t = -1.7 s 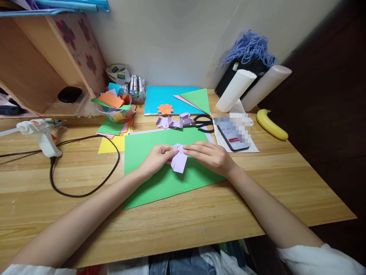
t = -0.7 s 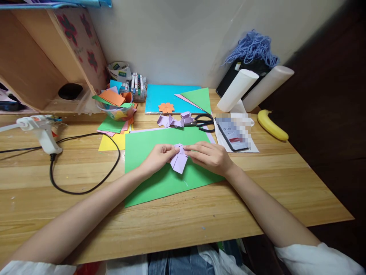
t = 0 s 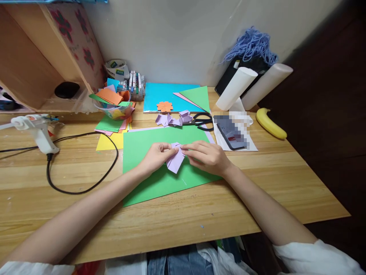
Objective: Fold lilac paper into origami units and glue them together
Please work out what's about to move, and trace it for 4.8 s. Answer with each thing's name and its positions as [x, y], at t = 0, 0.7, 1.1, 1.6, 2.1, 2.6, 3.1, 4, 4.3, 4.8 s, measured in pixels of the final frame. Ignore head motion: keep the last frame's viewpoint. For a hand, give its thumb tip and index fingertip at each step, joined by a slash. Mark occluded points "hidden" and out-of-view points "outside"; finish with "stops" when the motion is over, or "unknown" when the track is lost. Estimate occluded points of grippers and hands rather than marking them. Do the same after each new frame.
lilac folded origami unit: [176, 159] [175, 157] [175, 159] [176, 163] [175, 160] [181, 169] [181, 170] [183, 152] [181, 144] [182, 148]
left hand: [182, 149]/[174, 157] [182, 150]/[178, 156] [184, 154]/[179, 157] [185, 159]/[181, 163] [184, 155]/[177, 158] [183, 156]/[178, 166] [182, 155]/[179, 165] [182, 152]/[176, 155] [180, 147]/[174, 151] [183, 148]/[183, 150]
right hand: [190, 155]/[183, 155] [183, 153]/[187, 157] [183, 153]/[184, 155] [182, 156]/[187, 158] [183, 153]/[186, 157] [182, 155]/[183, 157] [182, 157]/[185, 157] [188, 146]/[192, 148] [188, 146]/[187, 145] [191, 147]/[181, 138]

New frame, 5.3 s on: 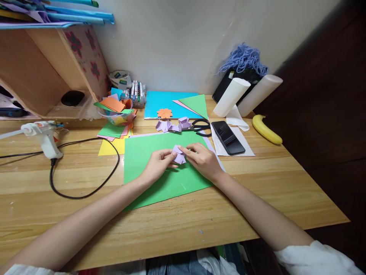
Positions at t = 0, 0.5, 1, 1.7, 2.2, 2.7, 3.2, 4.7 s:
lilac folded origami unit: [179, 155] [178, 156] [179, 159] [176, 163] [175, 157] [175, 156] [173, 154] [175, 150]
left hand: [182, 152]/[183, 154] [181, 151]/[182, 155] [180, 155]/[182, 160] [181, 160]/[178, 166] [180, 156]/[178, 159] [181, 156]/[178, 159] [183, 160]/[177, 155] [180, 157]/[171, 148]
right hand: [187, 153]/[176, 148] [187, 155]/[176, 150] [181, 157]/[182, 159] [181, 158]/[185, 160] [182, 156]/[185, 161] [180, 159]/[185, 161] [181, 157]/[185, 160] [179, 159]/[181, 161]

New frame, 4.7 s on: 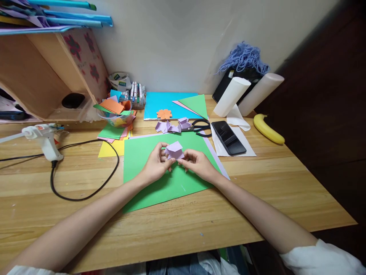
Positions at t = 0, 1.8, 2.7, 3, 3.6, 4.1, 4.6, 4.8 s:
lilac folded origami unit: [174, 151] [179, 149] [66, 178] [37, 180] [42, 144] [90, 134] [56, 130] [97, 145]
white hot glue gun: [46, 138] [46, 138] [46, 138] [48, 142] [117, 127] [180, 81] hidden [149, 5]
left hand: [179, 159]/[170, 149] [179, 170]/[191, 159] [55, 171]/[66, 171] [21, 175]/[34, 173] [32, 144]/[42, 145] [81, 134]/[85, 135] [41, 133]/[51, 133] [89, 142]/[93, 143]
right hand: [179, 161]/[181, 162] [181, 156]/[180, 160] [104, 156]/[106, 152] [40, 157]/[59, 146] [99, 139]/[102, 142] [159, 94]/[143, 108] unknown

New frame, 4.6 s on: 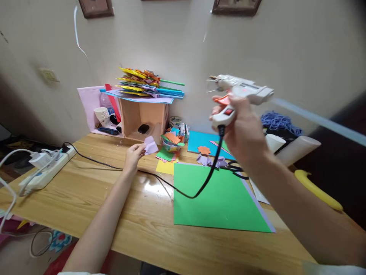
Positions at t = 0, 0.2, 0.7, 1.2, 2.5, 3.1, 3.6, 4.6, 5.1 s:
lilac folded origami unit: [150, 145] [168, 160] [178, 178] [180, 181] [180, 181] [180, 180] [178, 176] [184, 202] [178, 184]
white hot glue gun: [239, 93] [242, 114] [204, 179] [202, 181] [204, 181] [204, 180] [205, 177] [132, 154] [132, 154]
left hand: [147, 146]/[146, 146] [166, 157]/[164, 158] [177, 172]/[175, 174] [177, 175]/[175, 176] [178, 175]/[176, 177] [178, 173]/[175, 175] [177, 170]/[174, 172] [188, 186]/[185, 188] [184, 174]/[180, 180]
right hand: [229, 91]/[215, 98] [228, 128]/[222, 131] [201, 185]/[198, 191] [200, 190]/[200, 196] [200, 190]/[201, 195] [200, 187]/[203, 196] [201, 184]/[201, 191] [125, 164]/[132, 159] [193, 176]/[188, 163]

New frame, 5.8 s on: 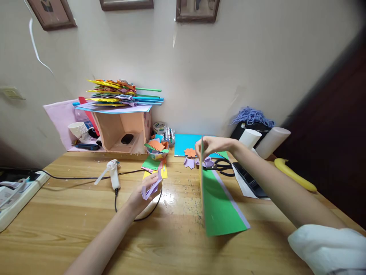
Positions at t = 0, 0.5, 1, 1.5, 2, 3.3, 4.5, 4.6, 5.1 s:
lilac folded origami unit: [152, 186] [153, 185] [163, 191] [173, 196] [165, 188] [172, 193] stops
stack of large paper sheets with green top: [217, 197] [213, 129] [209, 142] [206, 153] hidden [200, 140] [202, 143] stops
green and pink triangular paper offcuts: [223, 154] [223, 154] [223, 154] [223, 154] [223, 154] [223, 154] [228, 146] [229, 146] [228, 133]
left hand: [160, 178]/[156, 184] [160, 179]/[157, 184] [164, 178]/[162, 183] [170, 184]/[167, 191] [162, 178]/[160, 185] [170, 184]/[168, 191] stops
right hand: [202, 161]/[203, 157] [233, 122]/[238, 120] [235, 130]/[237, 124] [218, 163]/[216, 153] unknown

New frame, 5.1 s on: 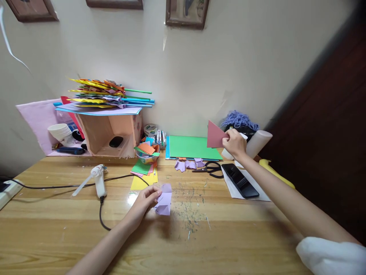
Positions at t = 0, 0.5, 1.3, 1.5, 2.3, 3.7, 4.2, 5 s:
green and pink triangular paper offcuts: [217, 136] [191, 154] [193, 156] [195, 155] [205, 152] stops
left hand: [161, 191]/[160, 197] [162, 192]/[160, 197] [160, 188]/[159, 193] [160, 188]/[159, 193] [159, 188]/[159, 192] [159, 190]/[160, 188] [162, 191]/[160, 189] [165, 194]/[164, 193]
right hand: [226, 138]/[224, 137] [194, 153]/[189, 149] [197, 162]/[197, 156] [200, 160]/[199, 156] [182, 158]/[181, 160] [168, 204]/[174, 195] [169, 206]/[174, 199] [169, 195]/[172, 199]

